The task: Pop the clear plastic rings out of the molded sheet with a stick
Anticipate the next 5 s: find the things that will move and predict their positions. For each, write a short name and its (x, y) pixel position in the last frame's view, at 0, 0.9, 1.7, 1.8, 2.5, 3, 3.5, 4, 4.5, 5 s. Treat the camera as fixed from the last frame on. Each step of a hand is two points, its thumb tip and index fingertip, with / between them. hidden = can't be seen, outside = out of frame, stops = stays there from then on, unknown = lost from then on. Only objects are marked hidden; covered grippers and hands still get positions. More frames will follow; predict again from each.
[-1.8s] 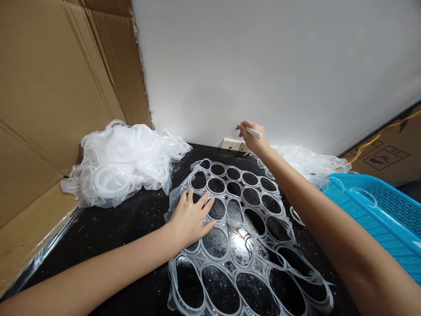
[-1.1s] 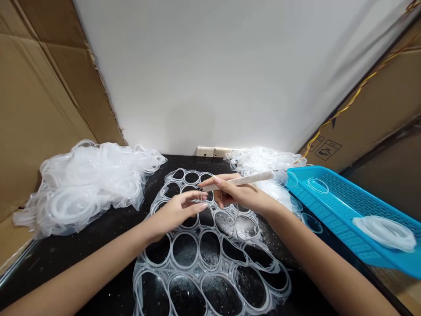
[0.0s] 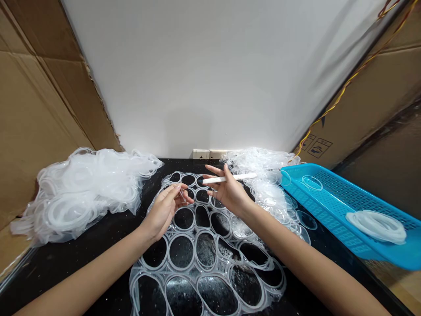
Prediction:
white stick tool: (229, 178) (236, 174) (204, 218) (205, 221) (223, 217) (221, 202) (198, 203) (196, 207) (195, 211) (195, 213)
left hand: (185, 185)/(188, 187) (198, 257)/(199, 231) (200, 273)/(197, 241) (200, 274)/(196, 240) (196, 279)/(198, 245) (200, 278)/(199, 243) (200, 275)/(194, 240) (199, 276)/(195, 240) (199, 283)/(198, 239) (199, 299)/(205, 249)
right hand: (223, 164)/(205, 166) (216, 169)/(206, 176) (181, 222)/(179, 230) (181, 223)/(180, 230) (200, 219)/(195, 218) (200, 209)/(197, 212) (177, 211)/(180, 219) (175, 213)/(178, 221) (175, 217)/(177, 225) (175, 221)/(178, 229)

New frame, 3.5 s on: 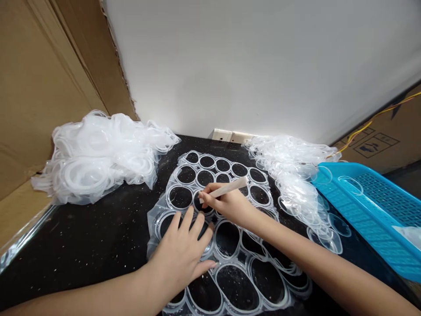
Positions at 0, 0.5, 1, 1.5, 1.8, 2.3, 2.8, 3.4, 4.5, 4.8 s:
white stick tool: (225, 189) (221, 192) (219, 196) (220, 198) (219, 196) (217, 189) (220, 206) (232, 227) (246, 153) (281, 141)
clear plastic ring: (203, 201) (203, 201) (203, 201) (203, 201) (203, 201) (203, 201) (203, 201) (201, 202) (235, 153) (243, 157)
left hand: (219, 262)/(212, 225) (218, 262)/(213, 224) (218, 270)/(216, 224) (220, 286)/(225, 236) (220, 286)/(226, 237) (178, 205)/(192, 197) (182, 213)/(193, 199) (197, 237)/(206, 223) (202, 260)/(215, 236) (202, 247)/(210, 232)
right hand: (200, 194)/(202, 203) (197, 195)/(199, 204) (197, 200)/(197, 207) (196, 203)/(198, 212) (196, 201)/(199, 210) (195, 199)/(201, 208) (198, 209)/(203, 219) (205, 214)/(200, 211) (229, 140)/(223, 137) (248, 143)/(240, 150)

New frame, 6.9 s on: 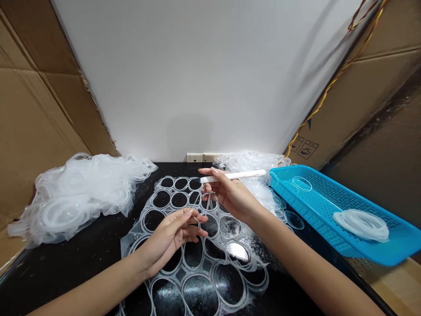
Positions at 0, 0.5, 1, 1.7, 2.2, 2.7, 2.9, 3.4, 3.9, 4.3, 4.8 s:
white stick tool: (233, 176) (237, 173) (252, 209) (260, 199) (259, 207) (260, 212) (267, 213) (265, 213) (262, 210) (268, 215) (263, 210)
molded clear plastic ring sheet: (193, 244) (193, 244) (192, 238) (195, 239) (188, 229) (184, 231) stops
left hand: (193, 209)/(197, 213) (198, 218)/(207, 213) (164, 195)/(161, 190) (189, 200)/(187, 195) (237, 252)/(233, 228) (236, 260)/(238, 233) (236, 260)/(239, 233) (235, 259)/(239, 234) (234, 261)/(239, 235) (238, 257)/(240, 233) (240, 257)/(240, 233)
right hand: (212, 168)/(199, 170) (221, 160)/(207, 168) (228, 202)/(220, 201) (238, 200)/(233, 207) (236, 209)/(230, 212) (237, 211)/(233, 219) (242, 214)/(234, 218) (240, 217)/(230, 214) (239, 216)/(230, 214) (241, 215)/(233, 216) (237, 215)/(231, 215)

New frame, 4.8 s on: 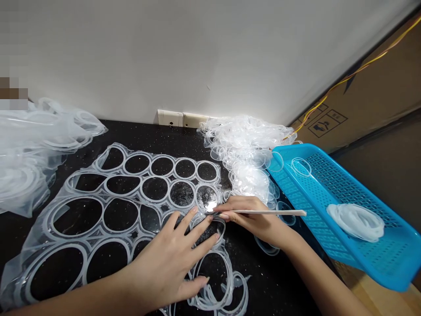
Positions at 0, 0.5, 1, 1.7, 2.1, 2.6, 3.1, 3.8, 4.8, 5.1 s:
white stick tool: (259, 212) (256, 212) (270, 216) (268, 227) (263, 225) (255, 236) (240, 207) (255, 147) (269, 147) (234, 184)
molded clear plastic ring sheet: (145, 226) (145, 226) (145, 228) (144, 227) (144, 227) (144, 228) (145, 231) (146, 232) (141, 254) (148, 246)
clear plastic ring: (207, 197) (207, 197) (207, 197) (207, 197) (207, 197) (207, 198) (205, 191) (218, 160) (218, 159) (207, 194)
left hand: (214, 279)/(219, 237) (213, 278)/(219, 236) (205, 279)/(219, 238) (212, 279)/(220, 237) (211, 280)/(219, 237) (211, 280)/(218, 237) (208, 283)/(217, 237) (210, 290)/(218, 241) (188, 214)/(187, 212) (187, 198)/(192, 198)
right hand: (220, 216)/(210, 212) (221, 216)/(210, 214) (229, 210)/(220, 209) (225, 223)/(212, 215) (222, 221)/(210, 214) (217, 219)/(205, 209) (215, 181)/(205, 172) (231, 129)/(223, 125) (224, 154)/(214, 157) (213, 194)/(208, 203)

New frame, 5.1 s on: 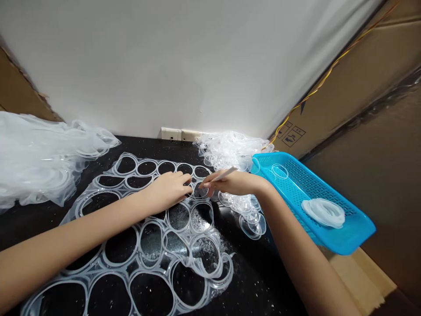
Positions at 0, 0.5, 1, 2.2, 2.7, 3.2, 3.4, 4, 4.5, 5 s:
white stick tool: (219, 177) (219, 179) (202, 176) (199, 185) (204, 186) (202, 186) (201, 187) (196, 202) (203, 171) (226, 132)
clear plastic ring: hidden hidden (181, 191) (181, 191) (181, 191) (181, 191) (181, 191) (180, 192) (190, 177) (198, 160)
left hand: (185, 193)/(189, 195) (192, 198)/(195, 194) (184, 239)/(186, 216) (183, 257)/(188, 218) (182, 249)/(189, 217) (185, 248)/(187, 220) (185, 246)/(187, 219) (184, 249)/(187, 218) (182, 257)/(191, 219) (180, 256)/(191, 219)
right hand: (204, 185)/(201, 194) (211, 189)/(207, 197) (182, 187)/(182, 197) (184, 197)/(188, 209) (190, 195)/(186, 199) (184, 198)/(182, 202) (183, 198)/(181, 204) (179, 200)/(169, 194) (195, 162)/(187, 157) (206, 124)/(202, 127)

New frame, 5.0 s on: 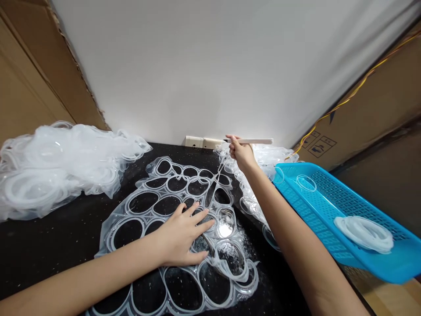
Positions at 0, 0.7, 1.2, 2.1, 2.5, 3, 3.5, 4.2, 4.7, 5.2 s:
white stick tool: (250, 141) (246, 167) (252, 160) (249, 168) (241, 171) (244, 173) (245, 169) (220, 189) (228, 187) (218, 181)
clear plastic ring: (221, 167) (205, 192) (209, 184) (194, 170) (205, 192) (205, 192) (210, 196) hidden hidden hidden
left hand: (208, 255)/(215, 222) (209, 197)/(212, 196) (192, 184)/(197, 189) (183, 176)/(186, 173) (195, 187)/(198, 188) (198, 190)/(201, 193) (204, 212)/(216, 210) (153, 174)/(148, 171) (144, 166)/(142, 163) (204, 226)/(204, 206)
right hand: (231, 134)/(226, 136) (207, 175)/(193, 175) (221, 156)/(204, 155) (221, 153)/(207, 145) (221, 153)/(207, 148) (227, 154)/(213, 147) (231, 150)/(215, 152) (219, 183)/(216, 183) (224, 186)/(224, 185) (198, 184)/(196, 185)

